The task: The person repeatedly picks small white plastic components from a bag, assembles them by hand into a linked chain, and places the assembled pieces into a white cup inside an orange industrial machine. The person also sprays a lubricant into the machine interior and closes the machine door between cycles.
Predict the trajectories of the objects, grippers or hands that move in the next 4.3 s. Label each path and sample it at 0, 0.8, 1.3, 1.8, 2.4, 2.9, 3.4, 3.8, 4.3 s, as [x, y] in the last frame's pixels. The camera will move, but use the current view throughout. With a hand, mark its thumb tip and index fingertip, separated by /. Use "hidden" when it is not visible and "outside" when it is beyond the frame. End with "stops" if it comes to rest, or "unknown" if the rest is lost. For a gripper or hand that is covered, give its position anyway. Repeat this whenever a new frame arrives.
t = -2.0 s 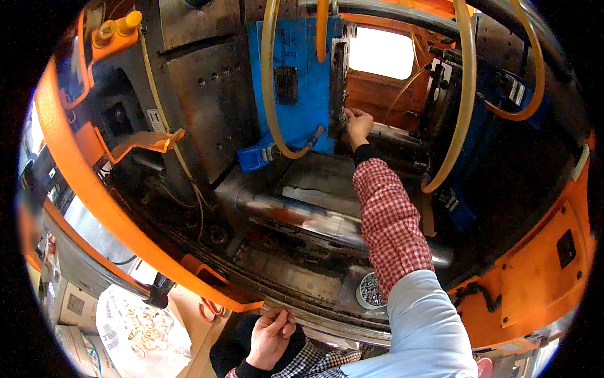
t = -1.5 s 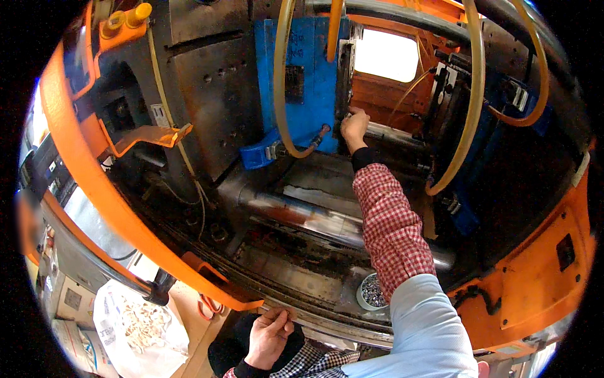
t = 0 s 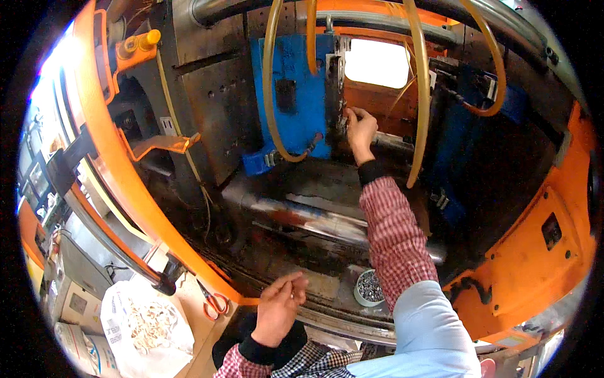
left hand: [290, 283]/[302, 276] [278, 297]/[290, 292] [278, 298]/[286, 308] [266, 280]/[282, 291] [276, 282]/[295, 287] [278, 303]/[290, 302] [280, 304]/[286, 306] [283, 305]/[296, 303] [261, 293]/[273, 309]
right hand: [349, 113]/[352, 112] [339, 101]/[342, 102] [347, 112]/[345, 103] [280, 294]/[279, 284] [344, 116]/[344, 113] [339, 84]/[343, 86] [339, 87]/[342, 85] [348, 91]/[347, 81] [281, 312]/[278, 301]

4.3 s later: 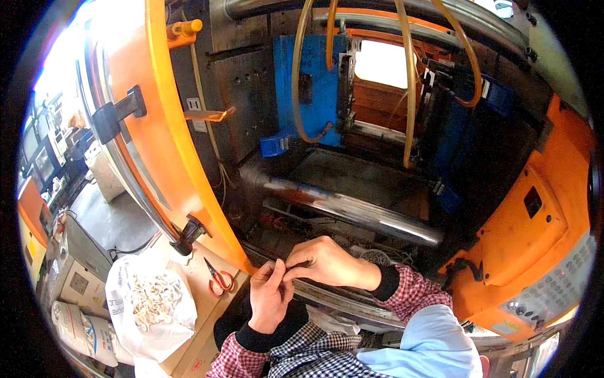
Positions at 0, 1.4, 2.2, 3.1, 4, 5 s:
orange sliding machine door: [156, 146] [130, 150] [151, 145] [177, 144] [178, 146] [209, 194]
left hand: [273, 259]/[283, 275] [168, 241]/[161, 232] [176, 241]/[167, 232] [182, 245]/[171, 237] [181, 242]/[173, 237] [251, 331]/[236, 316]
right hand: [291, 276]/[289, 266] [354, 66]/[357, 65] [371, 80]/[373, 71] [421, 88]/[430, 88] [386, 91]/[389, 93] [260, 315]/[239, 311]

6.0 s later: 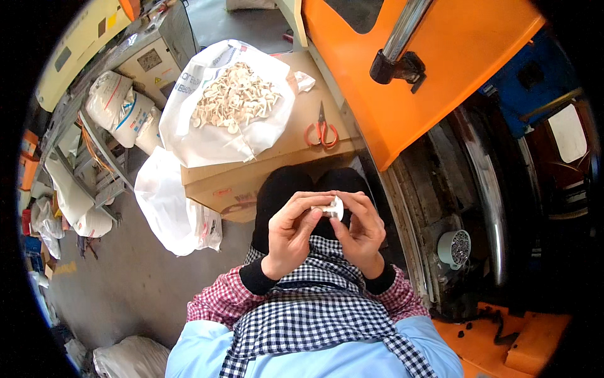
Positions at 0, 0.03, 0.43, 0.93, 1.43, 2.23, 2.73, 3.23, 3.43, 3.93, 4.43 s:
curved white plastic runner: hidden hidden hidden hidden hidden [280, 177] [308, 224] [316, 240] [325, 247] [316, 242] [315, 240]
white plastic disc with stem: [334, 208] [336, 208] [328, 203] [313, 206] hidden hidden hidden hidden hidden hidden hidden
white plastic disc with stem: hidden hidden hidden hidden hidden [309, 146] [311, 198] [314, 206] [314, 207] [303, 196] [310, 194]
left hand: [318, 210]/[330, 199] [319, 210]/[331, 201] [322, 217]/[324, 188] [307, 210]/[306, 198] [218, 121]/[210, 120] [266, 191]/[267, 168] [293, 208]/[293, 197] [306, 213]/[309, 201] [305, 215]/[309, 202] [294, 201]/[304, 201] [300, 204]/[306, 191]
right hand: [331, 218]/[340, 193] [332, 217]/[340, 193] [335, 200]/[325, 197] [309, 215]/[313, 205] [302, 205]/[302, 198] [301, 158]/[306, 135] [317, 202]/[313, 184] [319, 224]/[307, 190] [319, 221]/[306, 189] [314, 205]/[303, 190] [317, 201]/[316, 184]

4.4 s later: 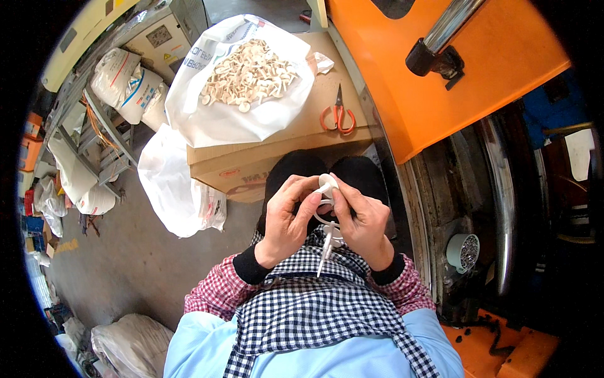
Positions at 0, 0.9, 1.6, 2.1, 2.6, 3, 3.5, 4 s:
curved white plastic runner: [327, 234] [326, 232] [327, 206] [299, 231] [222, 179] [221, 169] [253, 161] [256, 157]
white plastic disc with stem: [327, 185] [333, 190] [340, 175] [335, 197] [273, 142] hidden hidden hidden
white plastic disc with stem: hidden hidden hidden hidden hidden [262, 186] [295, 176] [300, 181]
left hand: [315, 195]/[322, 181] [326, 197]/[324, 199] [327, 210]/[328, 201] [314, 208]/[312, 215] [211, 191]/[209, 176] [201, 167]/[216, 165] [232, 160]/[250, 159] [235, 159]/[254, 161]
right hand: [333, 194]/[333, 174] [353, 193]/[330, 174] [346, 181]/[340, 156] [335, 197]/[343, 194] [273, 128]/[280, 144] [259, 89]/[259, 100] [298, 184]/[291, 162] [318, 167]/[293, 172]

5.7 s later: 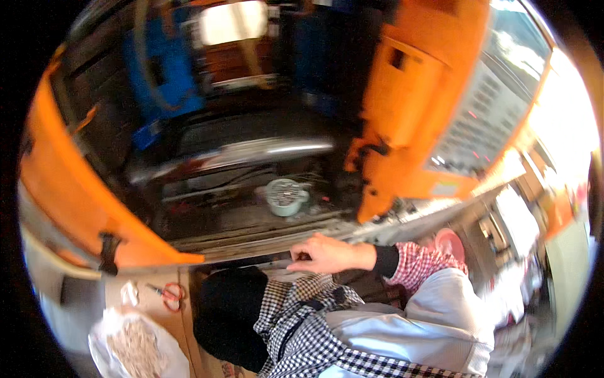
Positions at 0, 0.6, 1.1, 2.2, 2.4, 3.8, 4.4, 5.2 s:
blue aerosol spray can: hidden hidden hidden [490, 216] [362, 217] [262, 79] [267, 49] [271, 74]
left hand: [153, 365]/[143, 365] [140, 309]/[132, 306] [186, 279]/[177, 276] [312, 252]/[306, 233] [377, 251]/[336, 191] [267, 58]/[250, 43] [269, 27]/[252, 16] [275, 55]/[264, 41]
right hand: [293, 269]/[302, 262] [451, 207]/[459, 209] [457, 187]/[467, 191] [459, 222]/[486, 205] [357, 251]/[380, 195] [406, 120]/[419, 95] [410, 133]/[415, 114] [412, 140]/[421, 124]

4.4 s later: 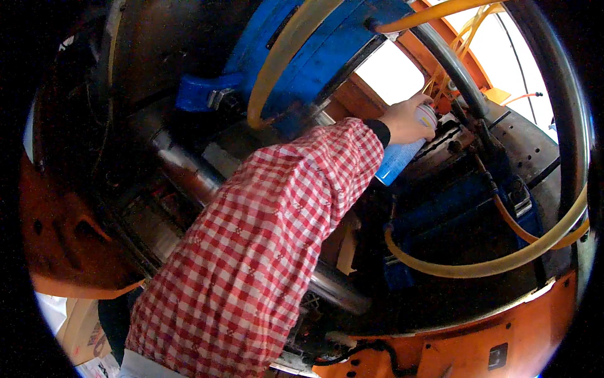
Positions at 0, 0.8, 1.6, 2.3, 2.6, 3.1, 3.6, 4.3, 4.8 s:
blue aerosol spray can: [404, 148] [376, 168] [390, 160] outside outside hidden hidden hidden hidden
left hand: [433, 134]/[428, 101] [400, 158]/[404, 131] [423, 147]/[423, 110] outside outside outside unknown
right hand: outside/[449, 371] outside/[443, 375] outside/[432, 370] outside outside [409, 377]/outside outside [254, 322]/[264, 312] [255, 375]/outside

